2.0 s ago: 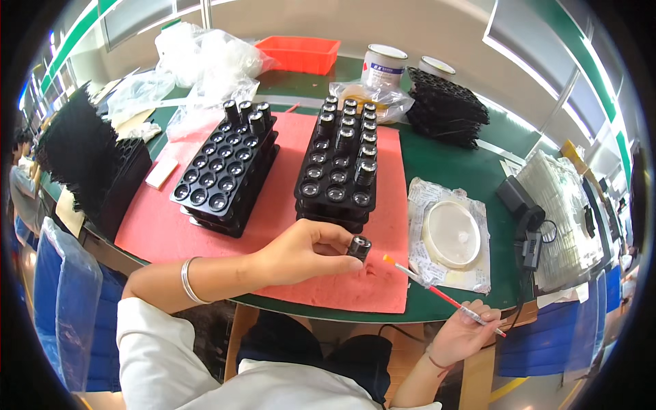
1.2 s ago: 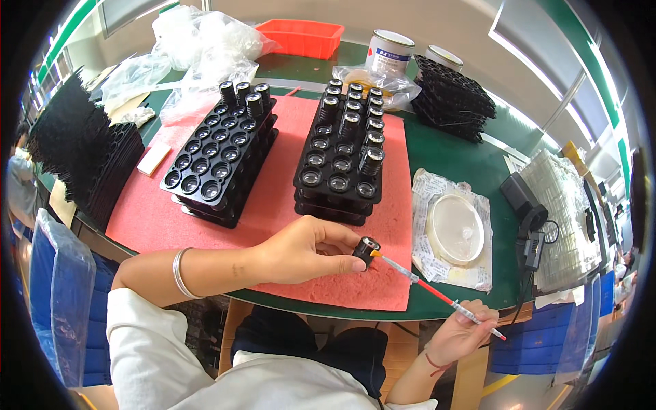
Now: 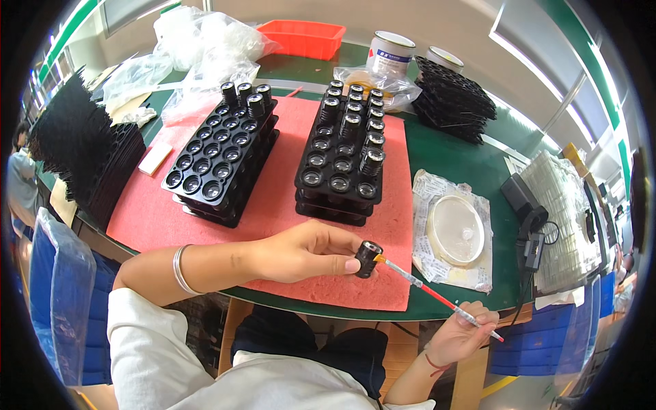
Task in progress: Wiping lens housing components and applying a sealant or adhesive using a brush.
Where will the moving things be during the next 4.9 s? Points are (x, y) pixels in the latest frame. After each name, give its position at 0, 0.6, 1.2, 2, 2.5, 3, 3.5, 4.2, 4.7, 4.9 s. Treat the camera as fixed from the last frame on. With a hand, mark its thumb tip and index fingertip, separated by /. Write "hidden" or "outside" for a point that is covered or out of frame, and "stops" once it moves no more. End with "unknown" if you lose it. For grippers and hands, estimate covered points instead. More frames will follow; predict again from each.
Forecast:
thin red and white brush: (439, 297) (449, 293) (451, 290) (449, 288) (493, 302) (485, 306) (452, 301) (452, 293) (461, 277) (460, 276)
black cylindrical lens housing: (367, 258) (338, 240) (238, 103) stops
black cylindrical lens housing: (372, 162) (372, 162) (372, 162) (366, 159) (366, 259) (361, 240) (370, 238) (374, 241) (288, 141) (213, 94)
left hand: (358, 267)/(377, 262) (326, 261)/(338, 228) (237, 113)/(226, 105) (370, 178)/(342, 150) (350, 262)/(371, 240) (356, 256)/(360, 237) (367, 252)/(363, 249) (367, 254)/(377, 244) (280, 163)/(278, 130) (215, 108)/(207, 97)
right hand: (496, 324)/(478, 322) (504, 322)/(485, 320) (499, 319)/(484, 319) (500, 324)/(483, 316) (513, 338)/(503, 326) (508, 334)/(495, 325) (514, 340)/(494, 332) (506, 329)/(487, 324) (504, 316)/(482, 313) (501, 313)/(480, 311)

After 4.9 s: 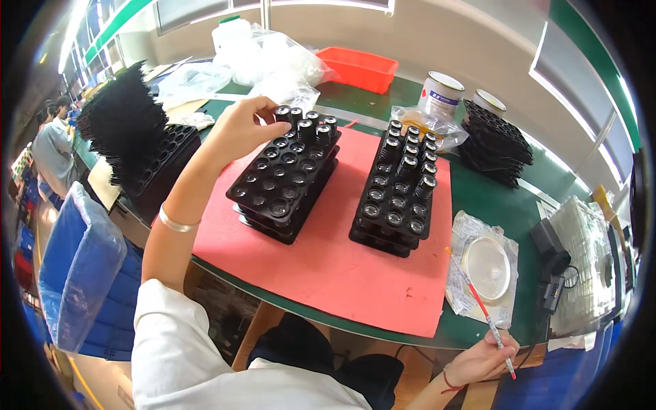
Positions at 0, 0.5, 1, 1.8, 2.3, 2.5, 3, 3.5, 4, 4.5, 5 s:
thin red and white brush: (484, 311) (483, 309) (481, 313) (512, 341) (502, 336) (479, 328) (465, 326) (473, 314) (477, 312) (475, 314) (473, 316)
black cylindrical lens housing: (407, 167) (407, 167) (407, 167) (393, 290) (395, 275) (402, 271) (401, 274) (398, 279) (305, 135) (311, 142) (316, 145)
left hand: (284, 131)/(275, 118) (285, 133)/(273, 124) (389, 171)/(370, 151) (377, 293)/(391, 278) (388, 290)/(391, 273) (397, 284)/(394, 274) (396, 287)/(395, 279) (388, 294)/(397, 278) (303, 152)/(295, 133) (309, 156)/(296, 140) (421, 200)/(402, 174)
right hand: (515, 347)/(497, 344) (516, 346)/(497, 344) (514, 350)/(496, 344) (525, 368)/(518, 360) (535, 368)/(517, 362) (529, 364)/(511, 359) (517, 359)/(499, 356) (517, 347)/(497, 345) (518, 346)/(497, 346) (512, 346)/(493, 345) (508, 349)/(494, 342)

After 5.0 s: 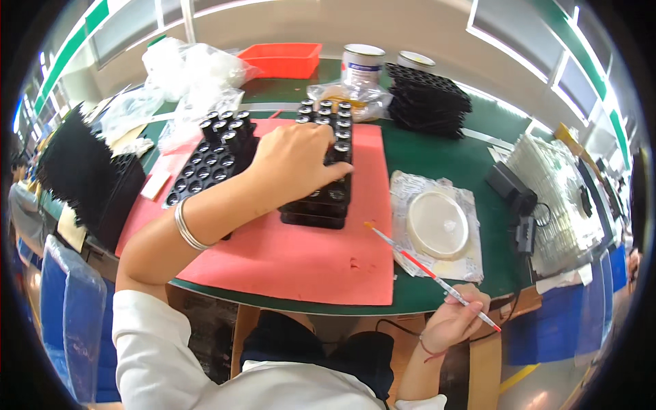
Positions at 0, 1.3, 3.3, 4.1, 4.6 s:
thin red and white brush: (434, 276) (438, 293) (439, 272) (437, 275) (482, 293)
black cylindrical lens housing: (339, 153) (342, 243) (217, 141) stops
black cylindrical lens housing: (304, 127) (304, 127) (304, 127) (301, 122) (328, 256)
left hand: (344, 169)/(321, 149) (342, 257)/(333, 254) (218, 153)/(207, 143) (303, 130)/(288, 119) (316, 266)/(330, 248)
right hand: (482, 303)/(465, 298) (505, 323)/(483, 321) (486, 299)/(467, 301) (483, 303)/(467, 297) (509, 323)/(496, 316)

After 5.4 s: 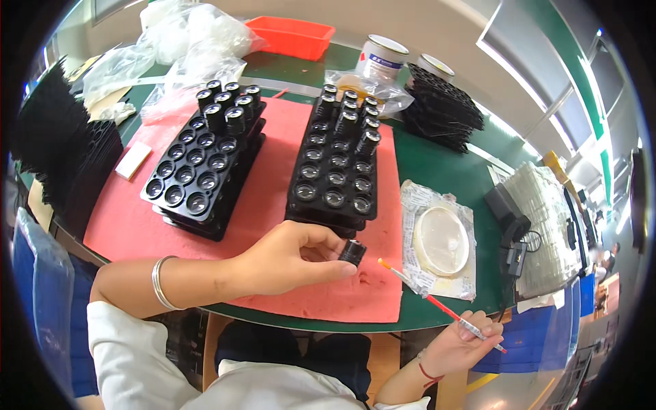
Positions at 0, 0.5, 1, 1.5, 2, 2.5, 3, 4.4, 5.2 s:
thin red and white brush: (442, 305) (431, 302) (438, 288) (441, 286) (441, 288) (440, 292) (477, 298) (428, 300) (434, 294)
black cylindrical lens housing: (352, 254) (353, 257) (347, 263) (182, 108) (193, 114) stops
black cylindrical lens housing: (346, 122) (346, 122) (346, 122) (346, 122) (346, 122) (346, 123) (365, 283) (345, 260) (342, 266)
left hand: (349, 272)/(344, 263) (351, 273)/(346, 266) (343, 281)/(349, 261) (190, 123)/(182, 109) (200, 115)/(186, 98) (340, 134)/(321, 116) (343, 281)/(364, 263) (347, 279)/(340, 263) (328, 282)/(338, 254)
right hand: (504, 336)/(483, 334) (494, 332)/(472, 330) (488, 319)/(467, 319) (486, 317)/(465, 317) (483, 319)/(462, 318) (479, 322)/(457, 317) (503, 330)/(488, 323) (488, 324)/(470, 325) (485, 324)/(464, 322)

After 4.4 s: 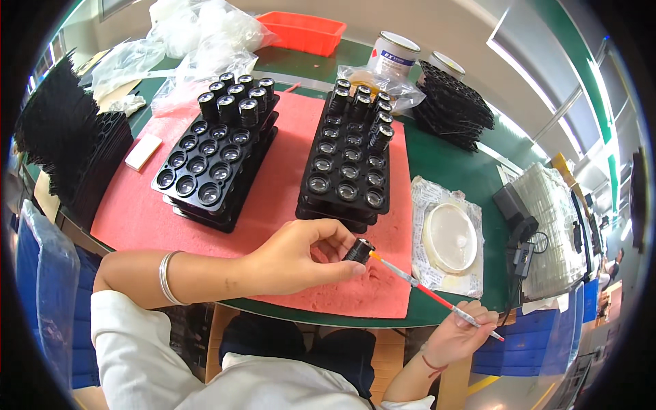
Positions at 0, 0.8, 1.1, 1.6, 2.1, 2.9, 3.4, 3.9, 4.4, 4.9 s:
thin red and white brush: (437, 296) (443, 291) (445, 289) (444, 289) (445, 291) (468, 294) (478, 308) (435, 302) (435, 300) (439, 293)
black cylindrical lens housing: (358, 253) (355, 258) (248, 128) (241, 123) stops
black cylindrical lens housing: (381, 137) (381, 137) (381, 137) (381, 137) (381, 137) (385, 258) (359, 267) (365, 252) stops
left hand: (359, 272)/(352, 256) (341, 274)/(351, 246) (245, 154)/(238, 121) (238, 139)/(224, 121) (323, 156)/(298, 127) (367, 258)/(393, 239) (351, 279)/(364, 256) (366, 271)/(361, 256) (363, 269)/(363, 256) (361, 268)/(371, 255)
right hand: (495, 323)/(477, 323) (491, 323)/(471, 320) (490, 320)/(470, 321) (487, 318)/(467, 319) (484, 320)/(465, 317) (497, 326)/(481, 317) (500, 336)/(485, 331) (499, 328)/(478, 329) (491, 330)/(472, 330) (489, 328)/(469, 326)

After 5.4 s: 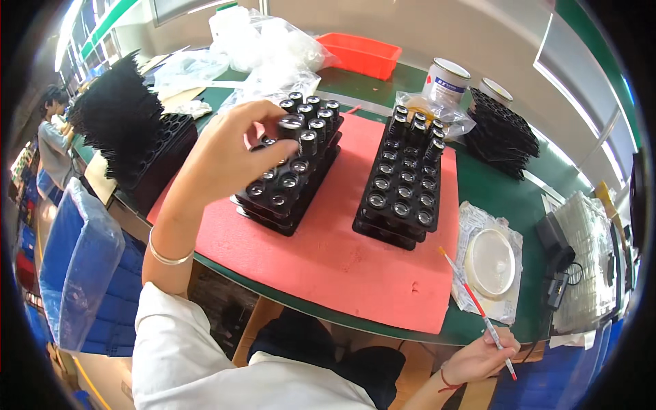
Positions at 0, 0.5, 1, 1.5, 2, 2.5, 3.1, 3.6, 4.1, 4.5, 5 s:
thin red and white brush: (481, 311) (477, 312) (474, 314) (496, 329) (511, 335) (490, 315) (470, 314) (474, 314) stops
black cylindrical lens housing: (398, 124) (398, 124) (396, 124) (429, 197) (403, 277) (410, 261) (411, 263) (412, 261) (330, 166) (260, 129) hidden
left hand: (287, 152)/(282, 122) (280, 150)/(268, 130) (393, 135)/(370, 107) (421, 204)/(426, 181) (393, 288)/(402, 268) (405, 273)/(407, 256) (408, 277)/(409, 262) (404, 272)/(415, 257) (326, 190)/(318, 158) (260, 141)/(250, 126) (341, 128)/(332, 94)
right hand: (516, 348)/(499, 345) (512, 346)/(494, 345) (509, 350)/(491, 342) (510, 363)/(499, 352) (520, 357)/(511, 350) (533, 354)/(517, 348) (519, 346)/(502, 342) (520, 345)/(502, 342) (520, 346)/(500, 346) (518, 346)/(499, 345) (512, 346)/(496, 341)

